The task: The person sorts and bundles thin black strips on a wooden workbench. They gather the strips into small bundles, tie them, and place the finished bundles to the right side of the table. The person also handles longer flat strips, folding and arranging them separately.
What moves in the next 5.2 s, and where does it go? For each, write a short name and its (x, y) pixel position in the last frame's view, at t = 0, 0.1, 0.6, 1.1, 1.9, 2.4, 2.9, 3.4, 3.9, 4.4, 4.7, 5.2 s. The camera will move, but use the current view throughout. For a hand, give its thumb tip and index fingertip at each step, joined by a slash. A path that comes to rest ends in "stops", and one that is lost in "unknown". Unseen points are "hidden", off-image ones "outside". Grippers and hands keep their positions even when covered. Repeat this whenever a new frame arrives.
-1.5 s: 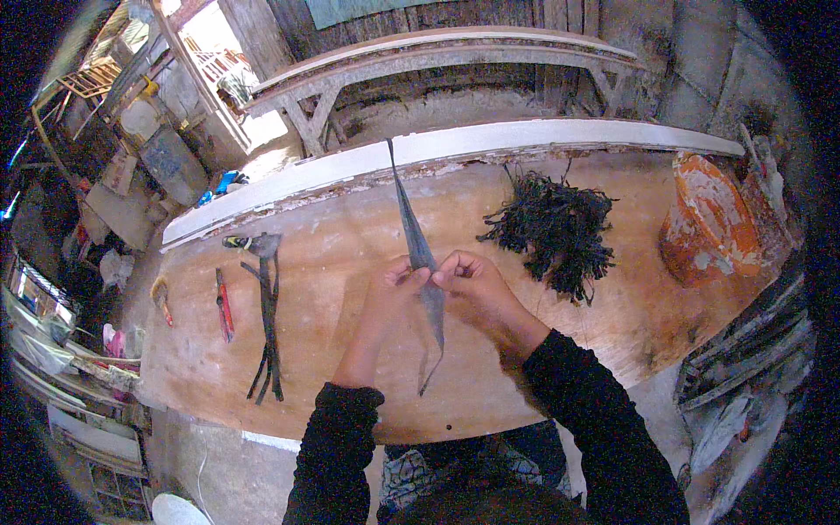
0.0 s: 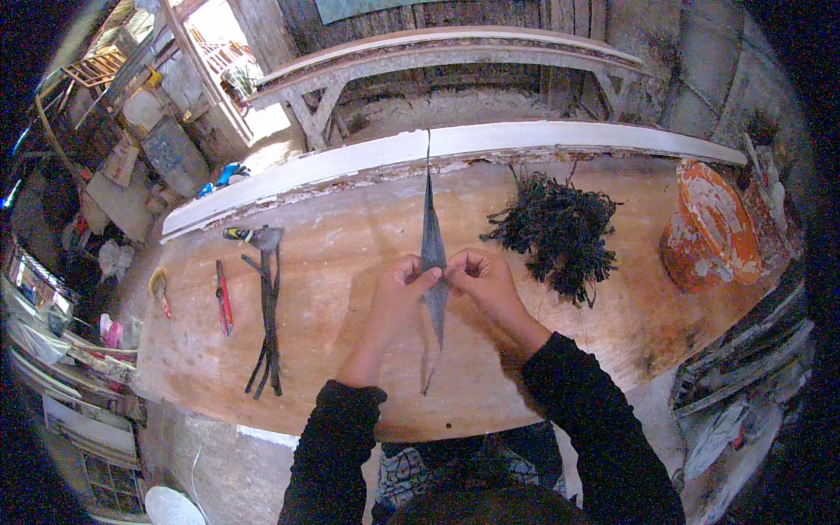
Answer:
wide flat black strip: (434, 270) (435, 271) (439, 274) (438, 272) (284, 266) (429, 272) (432, 274) (435, 277) (439, 278) (440, 269) (312, 248) (233, 272)
thin black strip: hidden hidden hidden hidden hidden hidden hidden hidden hidden hidden (447, 278) (464, 282)
left hand: (436, 272)/(433, 274) (438, 272)/(436, 274) (443, 278)/(443, 276) (433, 271)/(439, 273) (278, 257)/(279, 252) (431, 273)/(429, 266) (435, 282)/(433, 273) (435, 281)/(436, 277) (439, 284)/(441, 278) (431, 277)/(437, 275) (299, 248)/(310, 244) (227, 268)/(232, 260)
right hand: (446, 271)/(448, 275) (445, 271)/(448, 275) (445, 281)/(455, 283) (445, 279)/(456, 282) (461, 272)/(466, 265) (441, 272)/(438, 274) (442, 277)/(439, 280) (444, 276)/(447, 278) (440, 284)/(455, 286) (441, 283)/(456, 285) (445, 282)/(458, 285) (458, 275)/(468, 274)

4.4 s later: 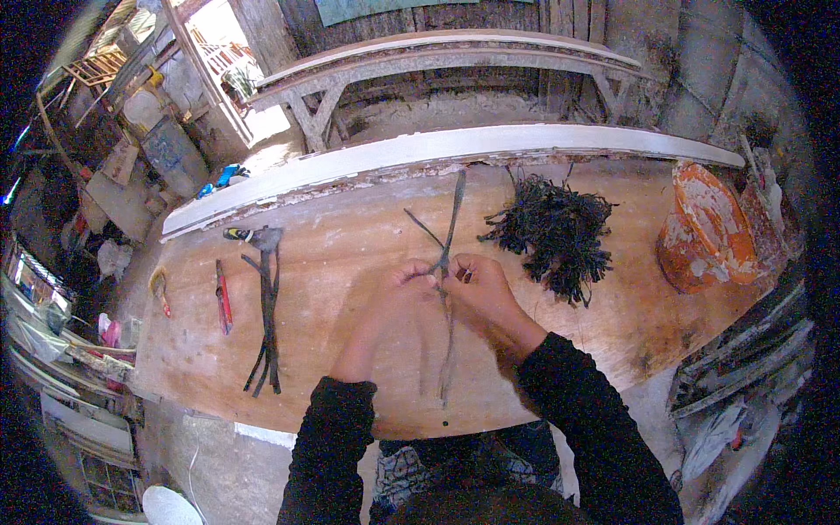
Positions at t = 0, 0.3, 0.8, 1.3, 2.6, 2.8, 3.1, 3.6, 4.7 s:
wide flat black strip: (437, 269) (312, 247) (233, 271) (417, 268) (435, 273) (427, 271) (268, 257) (235, 296) (391, 272)
thin black strip: hidden (444, 277) (461, 282) (452, 302) stops
very thin black strip: hidden hidden hidden hidden hidden hidden (445, 272) (467, 267) (471, 296)
left hand: (429, 277)/(435, 275) (298, 248)/(310, 244) (227, 267)/(232, 259) (423, 273)/(417, 267) (435, 282)/(438, 281) (416, 274)/(422, 268) (251, 258)/(261, 254) (198, 289)/(206, 294) (390, 274)/(393, 280)
right hand: (438, 282)/(453, 285) (442, 282)/(455, 284) (456, 276)/(465, 274) (437, 268)/(435, 269) (438, 283)/(450, 282) (446, 276)/(458, 276) (453, 277)/(463, 277) (465, 270)/(475, 266) (452, 266)/(463, 274)

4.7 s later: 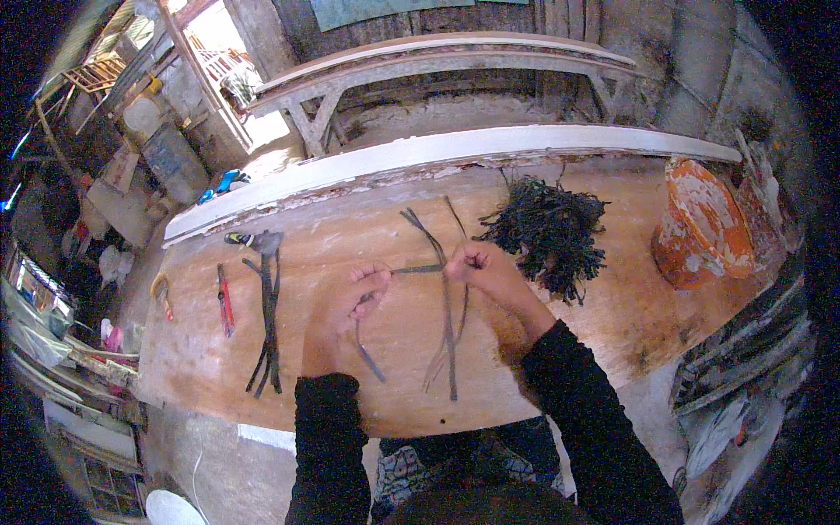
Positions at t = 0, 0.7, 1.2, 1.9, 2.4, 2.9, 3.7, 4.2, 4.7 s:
wide flat black strip: (387, 273) (447, 232) (469, 218) (545, 198) (445, 253) (426, 256) (463, 197) (406, 192) (417, 194)
left hand: (387, 276)/(389, 281) (360, 264)/(365, 271) (226, 285)/(228, 281) (262, 252)/(215, 256) (436, 280)/(431, 255) (394, 258)/(397, 253) (400, 266)/(400, 266) (422, 270)/(426, 268) (426, 272)/(427, 271)
right hand: (447, 266)/(457, 275) (555, 192)/(546, 204) (572, 193)/(563, 202) (554, 197)/(549, 210) (457, 251)/(448, 261) (460, 257)/(460, 273) (528, 205)/(520, 191) (438, 274)/(441, 276) (442, 279)/(441, 277)

